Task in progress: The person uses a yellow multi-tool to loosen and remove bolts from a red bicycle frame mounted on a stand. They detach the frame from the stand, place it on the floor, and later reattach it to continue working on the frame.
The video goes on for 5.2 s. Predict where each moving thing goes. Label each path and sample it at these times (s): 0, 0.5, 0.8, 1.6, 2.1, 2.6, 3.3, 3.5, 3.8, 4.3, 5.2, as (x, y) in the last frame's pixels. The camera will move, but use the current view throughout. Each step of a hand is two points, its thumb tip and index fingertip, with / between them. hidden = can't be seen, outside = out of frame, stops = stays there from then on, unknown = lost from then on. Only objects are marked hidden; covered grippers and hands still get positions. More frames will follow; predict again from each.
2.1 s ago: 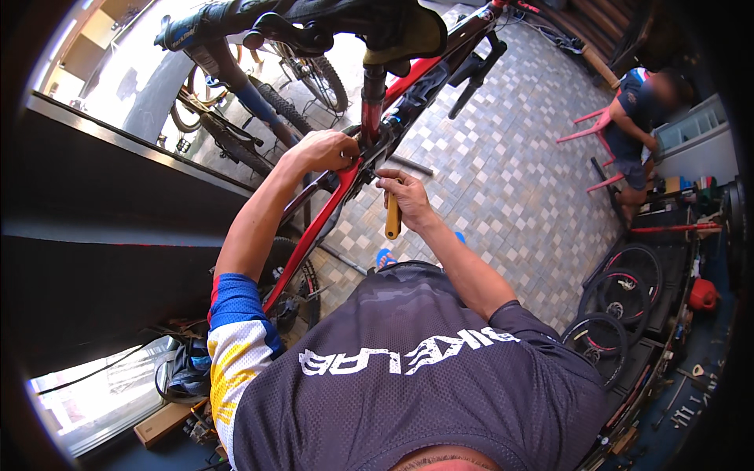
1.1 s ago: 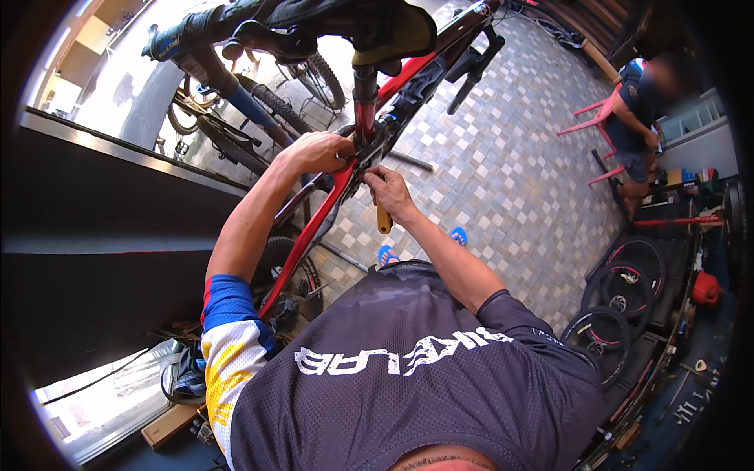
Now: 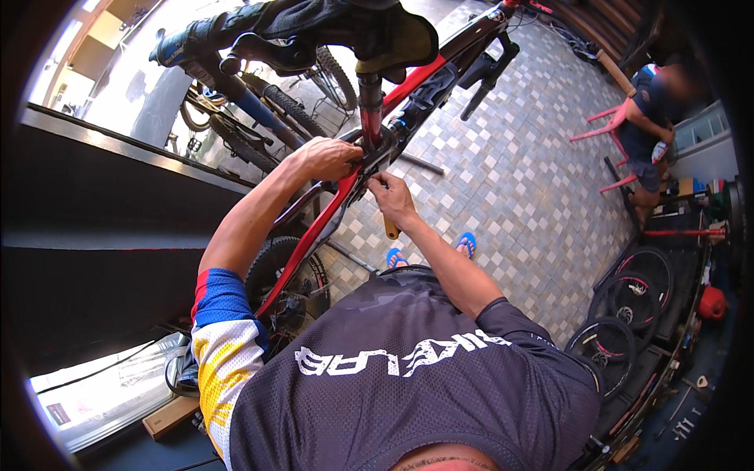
yellow multi-tool: (389, 221) (392, 222) (390, 221) (393, 221) (396, 220) (403, 217) (401, 217) (403, 219) (397, 214) (384, 212) (372, 208)
red bicycle frame seatstay: (315, 230) (316, 228) (315, 228) (296, 206) (297, 211) (296, 216) (299, 210) stops
left hand: (345, 168)/(350, 162) (344, 168)/(352, 161) (343, 169)/(350, 163) (321, 176)/(317, 195) (346, 208)/(330, 209) (345, 213)/(334, 209) (341, 217)/(331, 216) (345, 213)/(332, 212) (353, 202)/(337, 200) stops
right hand: (368, 181)/(367, 186) (370, 182)/(368, 187) (370, 182)/(368, 188) (371, 182)/(369, 188) (373, 179)/(372, 184) (377, 179)/(377, 185) (376, 184)/(379, 187) (379, 185)/(381, 189) (384, 174)/(386, 184) (367, 167)/(368, 174) (360, 169)/(366, 170)

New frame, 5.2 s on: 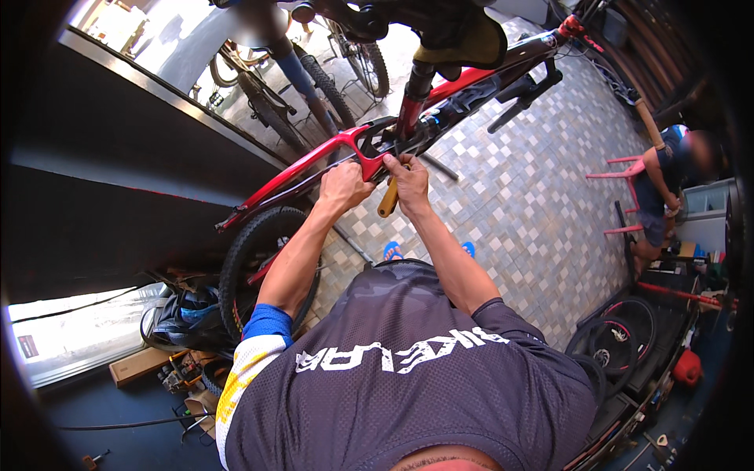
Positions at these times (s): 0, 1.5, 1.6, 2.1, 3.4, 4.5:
yellow multi-tool: (389, 197) (395, 206) (397, 201) (409, 210) (477, 241) hidden
red bicycle frame seatstay: (318, 180) (319, 185) (318, 183) (317, 182) (213, 223) (180, 289)
black pivot bolt: hidden hidden hidden (406, 172) (494, 199) hidden
left hand: (371, 184)/(355, 178) (369, 192)/(354, 184) (369, 189)/(354, 182) (366, 185)/(352, 180) (228, 234)/(220, 234) (182, 297)/(191, 302)
right hand: (386, 156)/(391, 158) (390, 171)/(398, 167) (392, 167)/(400, 162) (407, 171)/(404, 169) (486, 198)/(486, 208) (323, 236)/(328, 232)

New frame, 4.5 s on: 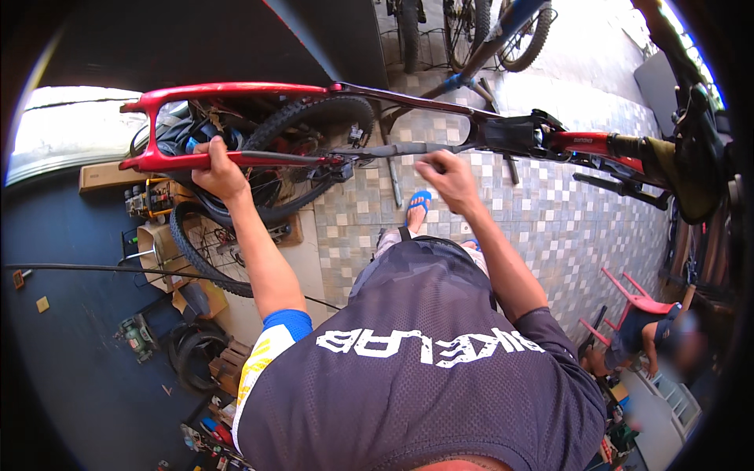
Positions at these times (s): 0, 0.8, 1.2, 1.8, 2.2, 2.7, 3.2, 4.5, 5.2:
red bicycle frame seatstay: (218, 126) (245, 109) (234, 111) (228, 127) (224, 128) (226, 122) (225, 113) (233, 128) (233, 128)
left hand: (214, 137)/(222, 148) (270, 117)/(265, 135) (272, 129)/(270, 142) (254, 136)/(255, 146) (256, 135)/(257, 144) (258, 134)/(259, 142) (266, 128)/(263, 139) (279, 197)/(296, 197) (443, 290)/(452, 300)
right hand: (417, 166)/(421, 163) (333, 157)/(346, 150) (350, 134)/(366, 135) (349, 149)/(358, 141) (340, 156)/(356, 148) (342, 157)/(360, 148) (340, 157)/(361, 146) (474, 193)/(480, 193) (496, 258)/(497, 254)

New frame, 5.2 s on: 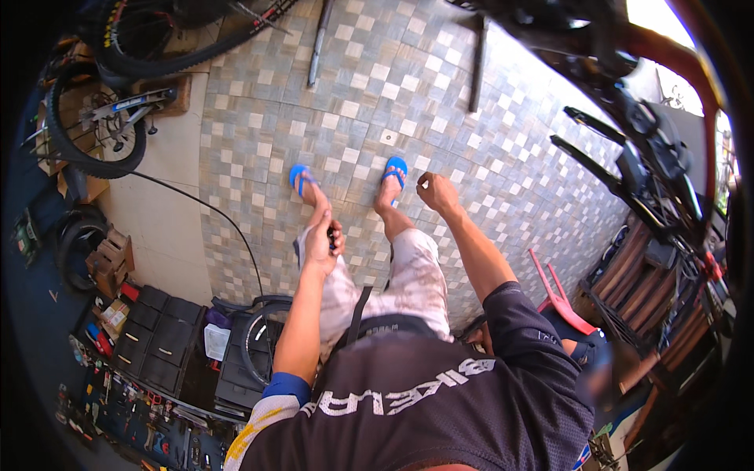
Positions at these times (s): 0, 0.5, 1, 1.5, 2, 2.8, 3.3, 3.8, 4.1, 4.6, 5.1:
yellow multi-tool: (428, 155) (420, 160) (419, 159) (414, 163) hidden hidden hidden hidden hidden hidden hidden
small metal washer: (389, 138) (389, 138) (392, 137) (388, 139) (365, 153) hidden hidden hidden hidden hidden hidden
black pivot bolt: (332, 240) hidden hidden hidden hidden (161, 159) hidden hidden hidden hidden hidden
left hand: (325, 208)/(334, 226) (326, 220)/(325, 237) (327, 217)/(329, 233) (326, 219)/(327, 235) (322, 209)/(324, 225) (140, 135)/(151, 149) unknown
right hand: (418, 187)/(421, 182) (393, 140)/(399, 136) (396, 140)/(399, 141) (388, 142)/(395, 138) (365, 158)/(368, 154) (143, 202)/(149, 175) unknown

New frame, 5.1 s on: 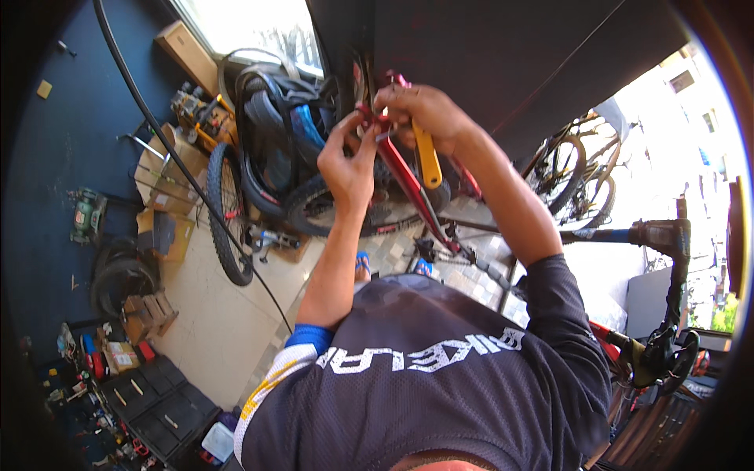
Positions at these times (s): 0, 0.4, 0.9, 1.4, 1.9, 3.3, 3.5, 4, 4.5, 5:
yellow multi-tool: (425, 153) (445, 149) (442, 155) (452, 167) (473, 108) (445, 89) (443, 90) (450, 89) (442, 160) hidden
red bicycle frame seatstay: (421, 171) (421, 169) (417, 166) (414, 165) (432, 160) stops
small metal washer: hidden hidden hidden hidden hidden (364, 110) (362, 115) (357, 133) (348, 180) hidden
left hand: (375, 127)/(361, 115) (371, 113)/(358, 108) (304, 116)/(318, 109) (334, 103)/(348, 99) (346, 91)/(359, 90) (354, 93)/(362, 93) (345, 92)/(355, 91) (317, 101)/(332, 95) (325, 129)/(335, 123) (361, 211)/(378, 206)
right hand: (382, 92)/(377, 109) (399, 95)/(383, 104) (419, 86)/(397, 94) (436, 99)/(415, 105) (452, 49)/(436, 51) (408, 52)/(395, 54) (407, 48)/(398, 50) (419, 41)/(409, 43) (390, 107)/(379, 113) (359, 228)/(356, 223)

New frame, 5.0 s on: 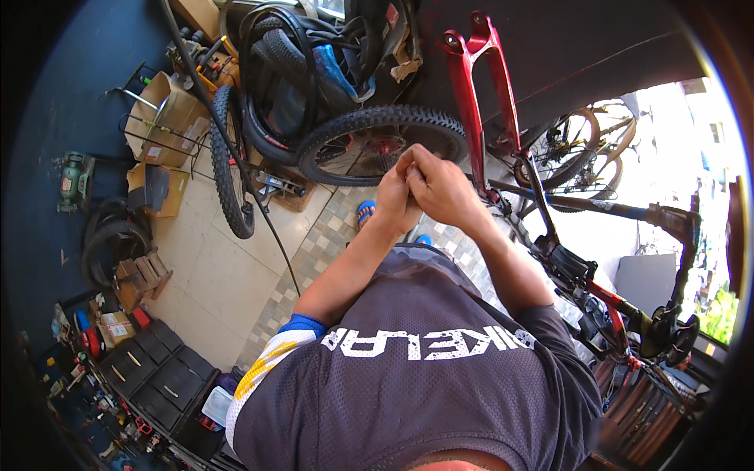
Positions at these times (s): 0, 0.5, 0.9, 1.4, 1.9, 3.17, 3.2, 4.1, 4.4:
Maxxis rear wheel with red hub: (383, 146) (383, 146) (383, 146) (383, 146) (384, 149) (433, 270) (433, 269) (419, 213) (400, 181)
left hand: (404, 153)/(424, 150) (397, 217)/(410, 231) (387, 247)/(398, 263) (340, 230)/(350, 247) (294, 200)/(296, 213) (339, 142)/(336, 139) (337, 143)/(334, 141) (351, 173)/(349, 177) (307, 171)/(306, 176)
right hand: (413, 169)/(407, 165) (414, 247)/(411, 239) (402, 294)/(403, 287) (375, 247)/(371, 242) (352, 115)/(358, 110) (375, 260)/(374, 255) (375, 258)/(374, 254) (436, 224)/(448, 220) (402, 160)/(409, 153)

